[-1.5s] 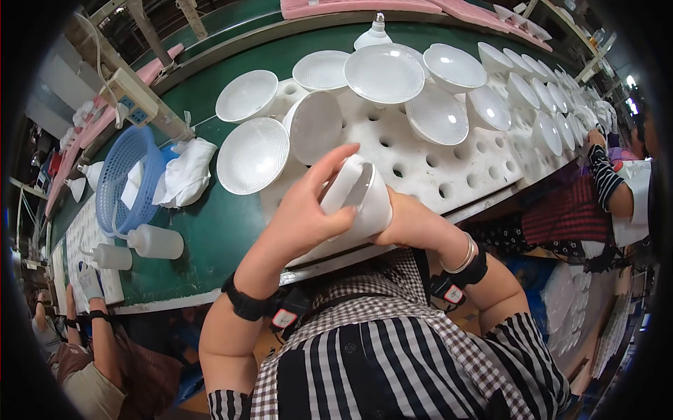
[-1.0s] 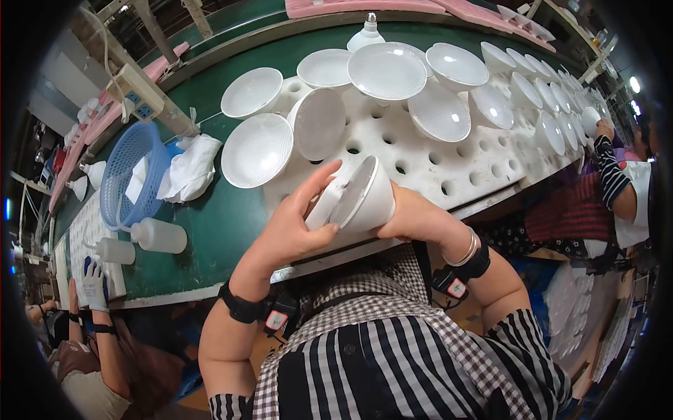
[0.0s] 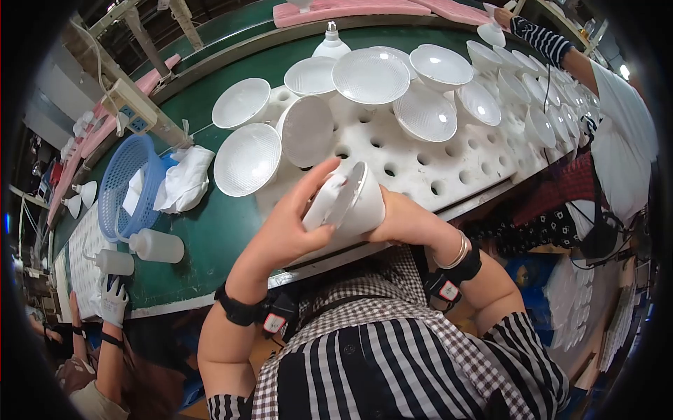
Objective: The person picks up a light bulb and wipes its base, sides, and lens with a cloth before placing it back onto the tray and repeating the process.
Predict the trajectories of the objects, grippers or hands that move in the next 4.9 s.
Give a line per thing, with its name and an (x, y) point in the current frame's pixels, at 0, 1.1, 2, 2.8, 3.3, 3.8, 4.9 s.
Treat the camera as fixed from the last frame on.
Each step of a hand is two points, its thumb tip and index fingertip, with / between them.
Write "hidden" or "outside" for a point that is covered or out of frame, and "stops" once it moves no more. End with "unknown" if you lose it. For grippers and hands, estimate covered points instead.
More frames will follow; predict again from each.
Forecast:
white light bulb: (360, 204) (363, 208) (366, 200) (365, 212) (362, 233) (385, 209) (367, 210)
folded white wiping cloth: (323, 202) (315, 204) (315, 212) (337, 190) (308, 170) (311, 186) (317, 214)
left hand: (331, 228)/(336, 162) (333, 223)/(329, 176) (333, 232)/(332, 187) (347, 216)/(354, 163) (338, 183)/(316, 142) (324, 191)/(327, 173) (331, 234)/(331, 199)
right hand: (366, 238)/(357, 190) (369, 254)/(355, 231) (375, 233)/(376, 185) (382, 233)/(372, 192) (376, 241)/(369, 191) (397, 208)/(402, 164) (372, 247)/(371, 185)

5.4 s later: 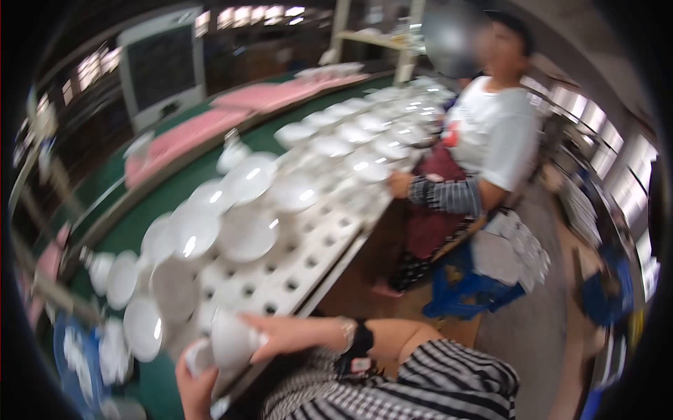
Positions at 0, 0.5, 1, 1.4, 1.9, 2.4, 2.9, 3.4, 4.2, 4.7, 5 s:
white light bulb: (233, 339) (233, 352) (241, 342) (249, 346) (246, 339) (249, 342) (245, 347) (240, 355) (245, 343) (235, 341) (231, 344)
folded white wiping cloth: (200, 357) (194, 350) (208, 353) (216, 351) (215, 351) (219, 354) (212, 356) (196, 336) (223, 348) (208, 341) (203, 345)
left hand: (215, 369)/(202, 342) (209, 359)/(200, 338) (217, 366)/(201, 331) (226, 362)/(212, 327) (227, 371)/(211, 331) (229, 369)/(214, 332) (223, 370)/(208, 331) (212, 348)/(200, 317) (236, 360)/(221, 331) (208, 342)/(207, 326) (210, 350)/(202, 331)
right hand: (257, 361)/(235, 313) (263, 369)/(230, 321) (260, 366)/(225, 320) (264, 375)/(240, 339) (260, 360)/(229, 313) (265, 369)/(246, 338) (265, 374)/(244, 339) (265, 368)/(231, 322) (264, 341)/(224, 320) (258, 347)/(234, 318) (256, 358)/(230, 314)

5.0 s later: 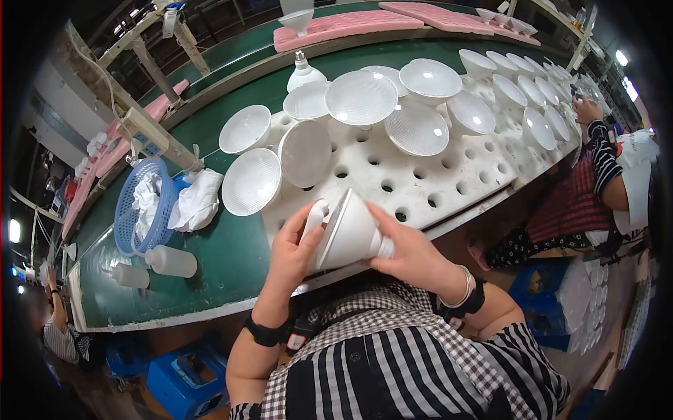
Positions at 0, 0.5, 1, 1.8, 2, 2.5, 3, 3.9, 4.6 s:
white light bulb: (350, 231) (355, 228) (343, 240) (352, 237) (350, 221) (361, 212) (348, 212) (324, 218) (333, 209)
folded white wiping cloth: (314, 220) (312, 233) (312, 198) (329, 232) (309, 253) (349, 200) (327, 233) (279, 206) (309, 225)
left hand: (321, 228)/(321, 205) (326, 248)/(319, 211) (325, 213)/(325, 186) (336, 244)/(328, 210) (314, 261)/(305, 231) (346, 225)/(345, 192) (330, 251)/(322, 218) (279, 222)/(274, 199) (325, 242)/(327, 219)
right hand: (367, 257)/(367, 198) (381, 251)/(370, 192) (383, 258)/(350, 214) (368, 257)/(358, 209) (370, 256)/(363, 221) (369, 240)/(378, 193) (364, 244)/(370, 193) (358, 249)/(352, 208) (364, 247)/(357, 209)

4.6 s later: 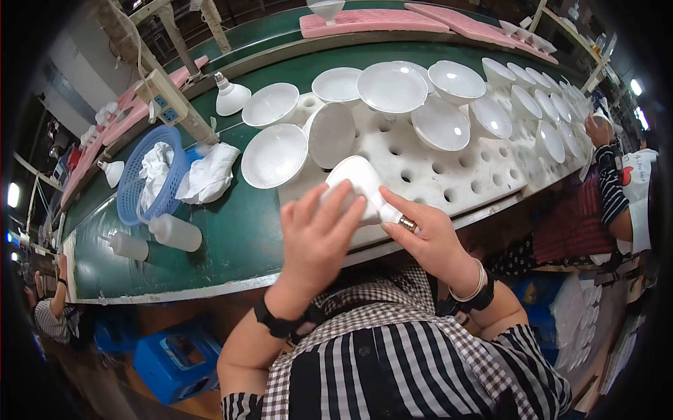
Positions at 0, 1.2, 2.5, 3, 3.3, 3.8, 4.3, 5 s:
white light bulb: (361, 189) (364, 198) (354, 208) (345, 203) (349, 201) (329, 195) (359, 229) (374, 206)
folded white wiping cloth: (336, 202) (335, 212) (329, 194) (301, 173) (323, 177) (349, 210) (308, 204) (293, 189)
left hand: (350, 221)/(356, 197) (349, 230)/(358, 206) (328, 211)/(332, 187) (297, 189)/(297, 167) (319, 197)/(320, 174) (357, 241)/(354, 202) (334, 217)/(327, 178) (289, 185)/(290, 164)
right hand: (388, 229)/(384, 192) (392, 237)/(393, 208) (381, 246)/(379, 209) (381, 247)/(376, 206) (379, 248)/(375, 209) (364, 252)/(367, 220) (405, 257)/(385, 176) (403, 208)/(386, 164)

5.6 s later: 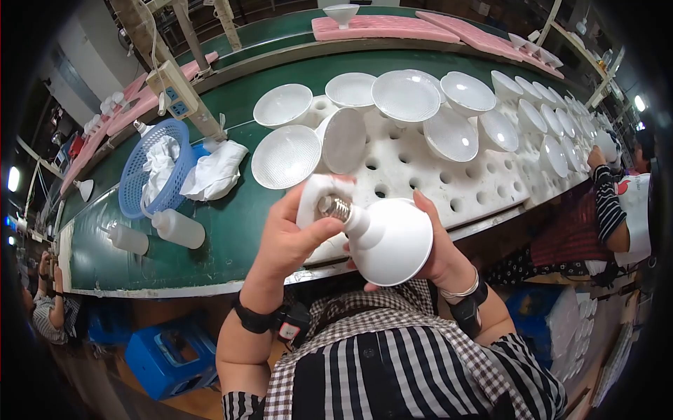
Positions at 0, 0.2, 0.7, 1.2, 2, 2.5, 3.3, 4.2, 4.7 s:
white light bulb: (385, 238) (374, 231) (380, 221) (388, 243) (387, 219) (391, 232) (371, 223) (337, 215) (344, 228)
folded white wiping cloth: (316, 197) (305, 194) (321, 193) (309, 172) (318, 180) (305, 162) (313, 207) (299, 252) (302, 259)
left hand: (331, 210)/(339, 179) (328, 192)/(331, 188) (320, 179)/(328, 167) (303, 171)/(305, 152) (326, 184)/(327, 168) (314, 178)/(304, 147) (331, 223)/(322, 191) (281, 212)/(312, 196) (294, 213)/(329, 204)
right hand: (418, 188)/(358, 215) (421, 198)/(372, 196) (426, 202)/(384, 180) (414, 194)/(356, 217) (431, 199)/(393, 179) (429, 190)/(367, 200) (398, 222)/(367, 202) (378, 238)/(371, 177) (384, 197)/(363, 198)

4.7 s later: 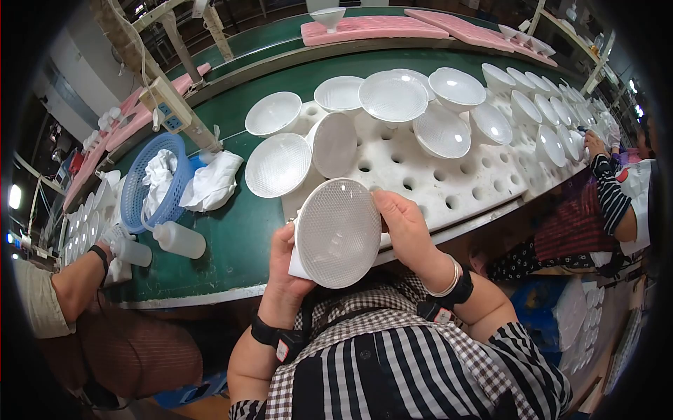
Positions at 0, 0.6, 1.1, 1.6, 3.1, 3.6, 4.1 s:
white light bulb: (336, 232) (328, 220) (338, 234) (341, 227) (329, 49) (299, 68) (297, 83)
folded white wiping cloth: (298, 265) (296, 255) (297, 259) (306, 256) (275, 230) (286, 232) (289, 231)
left hand: (287, 220)/(321, 209) (281, 226)/(301, 211) (284, 224)/(312, 213) (288, 217)/(313, 211) (287, 235)/(279, 218) (296, 240)/(285, 215) (296, 242)/(286, 216)
right hand: (374, 200)/(354, 201) (355, 251)/(351, 175) (372, 194)/(356, 185) (371, 224)/(360, 185) (352, 34)/(359, 30) (296, 49)/(305, 49) (303, 66)/(309, 64)

